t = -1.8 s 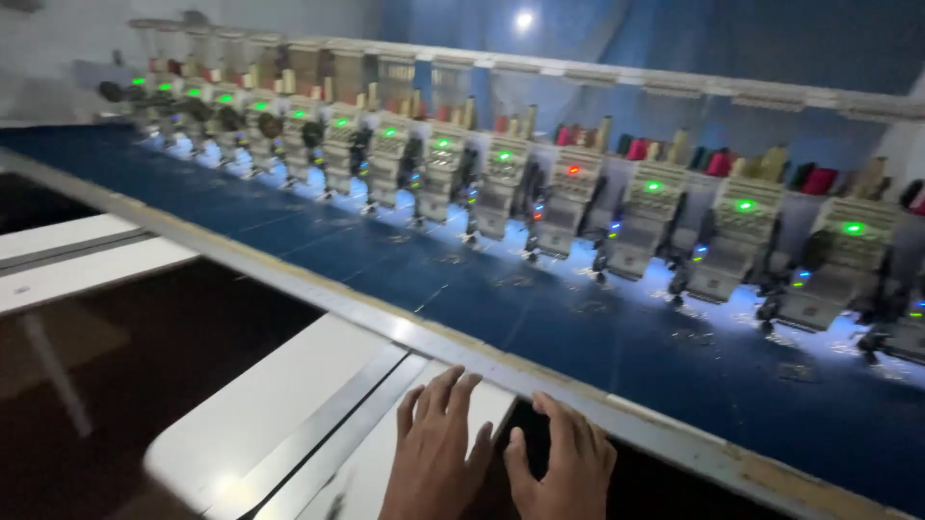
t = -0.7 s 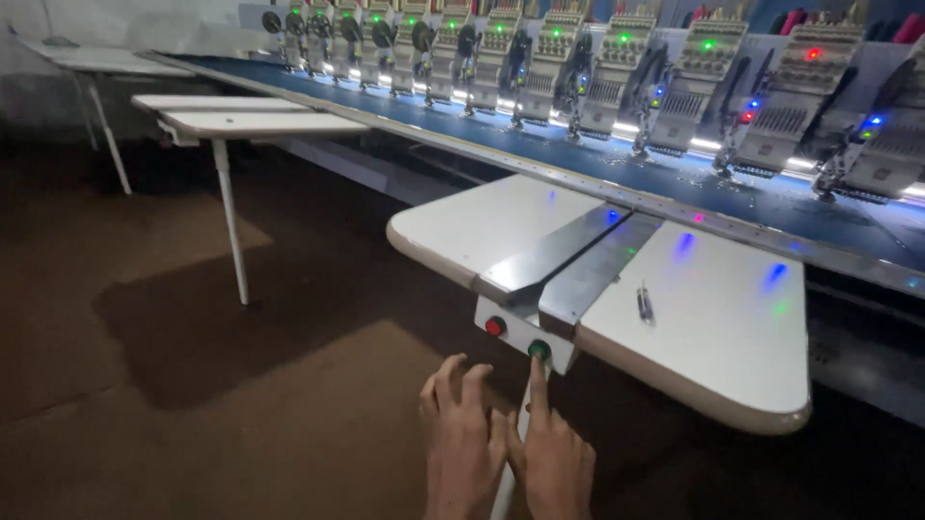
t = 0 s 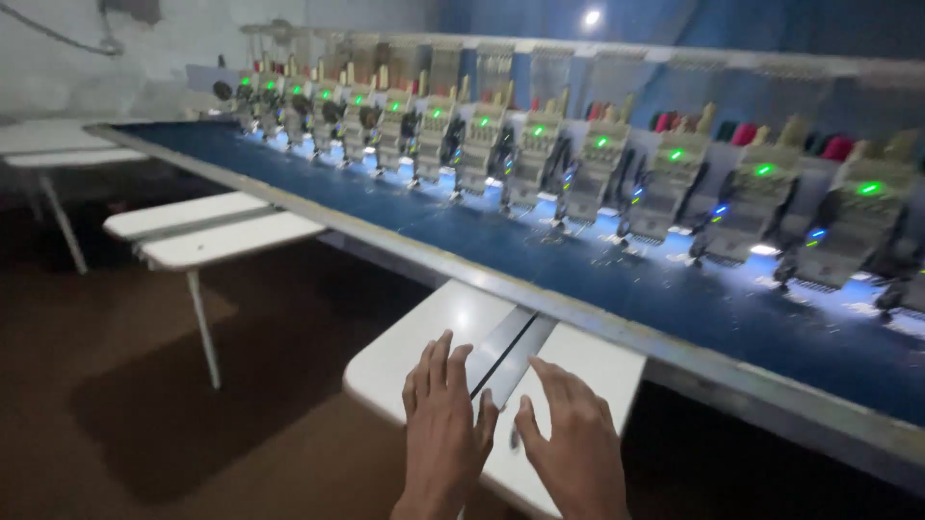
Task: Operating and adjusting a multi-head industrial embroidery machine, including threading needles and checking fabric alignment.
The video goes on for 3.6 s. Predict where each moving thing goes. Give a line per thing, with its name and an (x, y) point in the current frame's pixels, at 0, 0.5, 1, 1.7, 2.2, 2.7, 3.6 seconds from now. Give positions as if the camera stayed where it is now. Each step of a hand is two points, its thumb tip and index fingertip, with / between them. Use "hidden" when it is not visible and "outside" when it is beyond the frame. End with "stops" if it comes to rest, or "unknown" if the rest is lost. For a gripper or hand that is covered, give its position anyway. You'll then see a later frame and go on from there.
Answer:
left hand: (484, 393)/(471, 353) (777, 332)/(744, 272) (882, 311)/(859, 275) (812, 241)/(802, 229) (793, 235)/(784, 227) (696, 289)/(674, 280) (647, 253)/(631, 246)
right hand: (525, 402)/(530, 358) (815, 372)/(820, 315) (906, 341)/(912, 307) (825, 258)/(829, 243) (801, 240)/(800, 230) (715, 287)/(711, 278) (658, 277)/(659, 270)

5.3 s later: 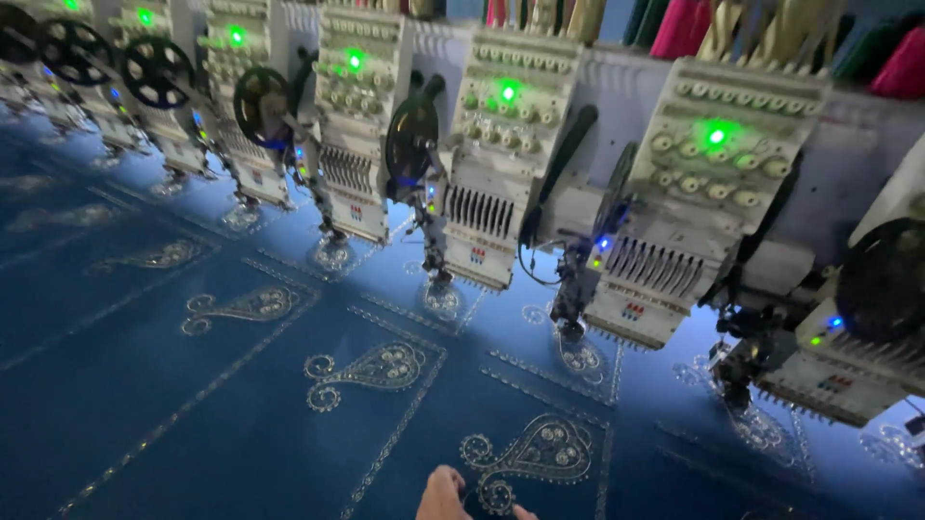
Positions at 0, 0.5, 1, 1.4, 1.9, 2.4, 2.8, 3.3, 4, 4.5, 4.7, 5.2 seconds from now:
left hand: (465, 484)/(469, 490) outside unknown

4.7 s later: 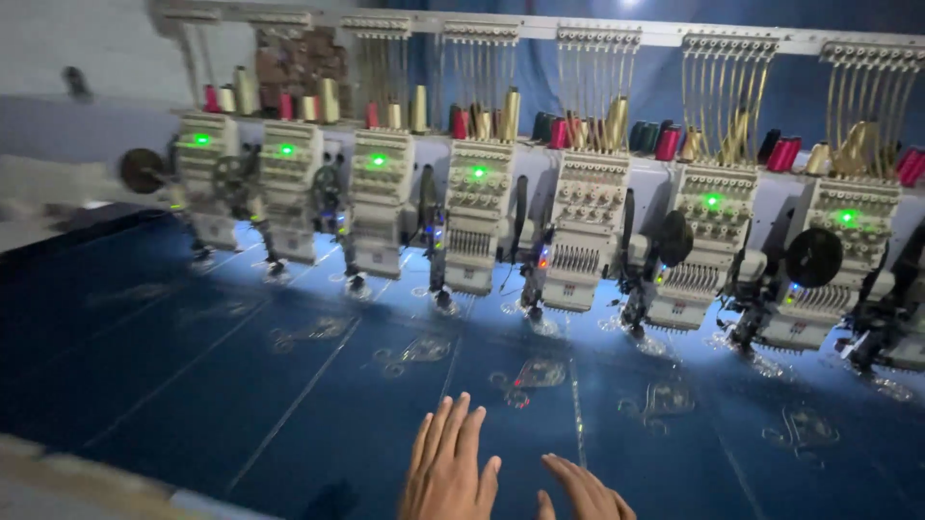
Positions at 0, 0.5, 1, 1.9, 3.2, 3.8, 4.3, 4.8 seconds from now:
left hand: (497, 457)/(483, 410) (501, 309)/(499, 297) (519, 283)/(521, 281) (526, 290)/(526, 295) (532, 285)/(538, 285) (534, 294)/(536, 298) (527, 292)/(530, 297) (525, 294)/(528, 293)
right hand: (539, 490)/(538, 453) (518, 322)/(521, 319) (532, 276)/(536, 275) (541, 288)/(539, 291) (543, 318)/(543, 324) (531, 306)/(530, 311) (534, 285)/(533, 289) (535, 281)/(534, 283)

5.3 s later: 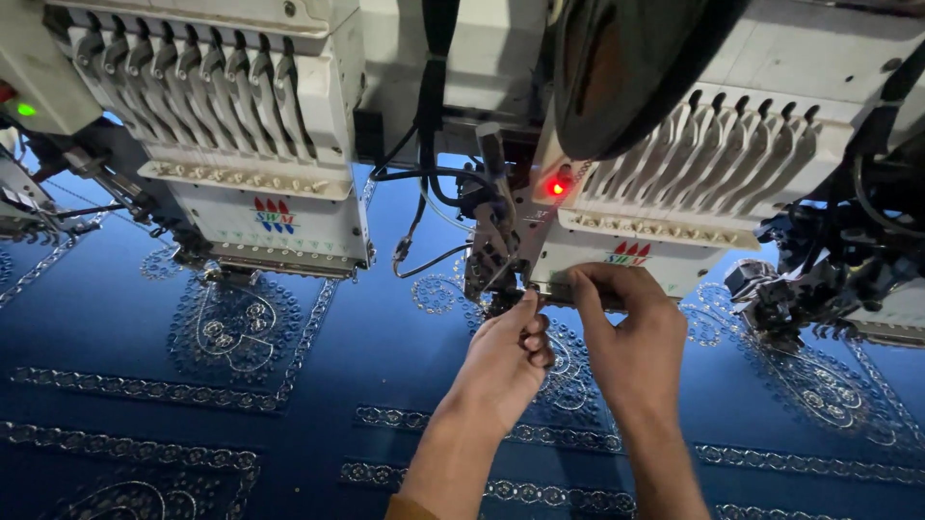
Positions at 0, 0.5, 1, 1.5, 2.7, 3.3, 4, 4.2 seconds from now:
thin white embroidery thread: (546, 289) (541, 297) (540, 295) (539, 297) (517, 330) (532, 311) stops
left hand: (533, 294)/(532, 311) (537, 300)/(544, 308) (535, 303)/(546, 307) (531, 299)/(533, 317) (513, 322)/(512, 326) (513, 315)/(522, 304) (515, 319)/(525, 294) (516, 320)/(528, 291)
right hand: (578, 279)/(574, 276) (560, 284)/(562, 282) (559, 285)/(560, 285) (559, 283)/(560, 287) (529, 333)/(526, 334) (546, 320)/(546, 332) stops

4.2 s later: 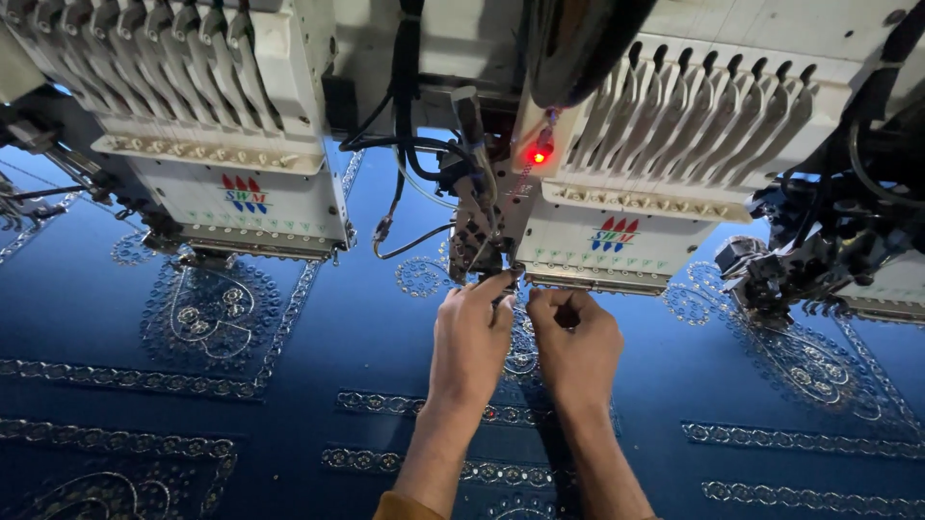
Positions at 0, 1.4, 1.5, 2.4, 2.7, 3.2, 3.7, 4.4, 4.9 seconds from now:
thin white embroidery thread: (522, 290) (523, 290) (522, 291) (527, 287) (528, 288) (488, 309) (479, 315) (479, 317) (484, 324)
left hand: (502, 301)/(515, 271) (504, 308)/(514, 274) (505, 306)/(512, 271) (517, 288)/(518, 291) (515, 292)/(515, 285) (449, 316)/(428, 357) (313, 338)/(320, 333) (425, 359)/(423, 365) (475, 391)/(473, 395)
right hand: (535, 297)/(537, 311) (542, 295)/(538, 310) (540, 295)/(539, 309) (544, 290)/(540, 320) (551, 290)/(532, 304) (545, 310)/(534, 287) (542, 320)/(527, 299) (548, 312)/(524, 297) (535, 301)/(530, 302)

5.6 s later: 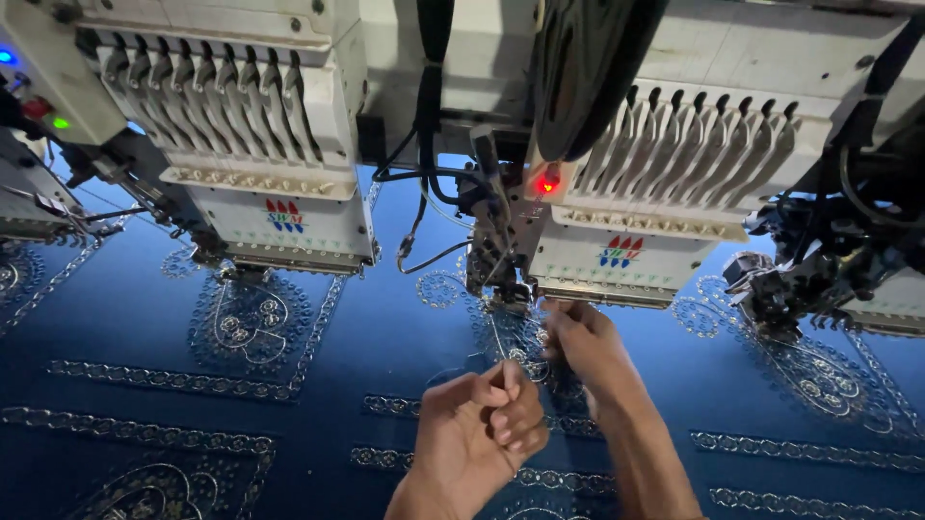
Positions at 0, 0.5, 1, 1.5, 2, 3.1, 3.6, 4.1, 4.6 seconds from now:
left hand: (503, 396)/(499, 401) (525, 394)/(529, 392) (516, 383)/(507, 382) (519, 364)/(517, 380) (520, 375)/(521, 382) unknown
right hand: (546, 308)/(545, 320) (598, 303)/(599, 314) (552, 295)/(546, 301) (572, 333)/(570, 330) (593, 378)/(590, 363) unknown

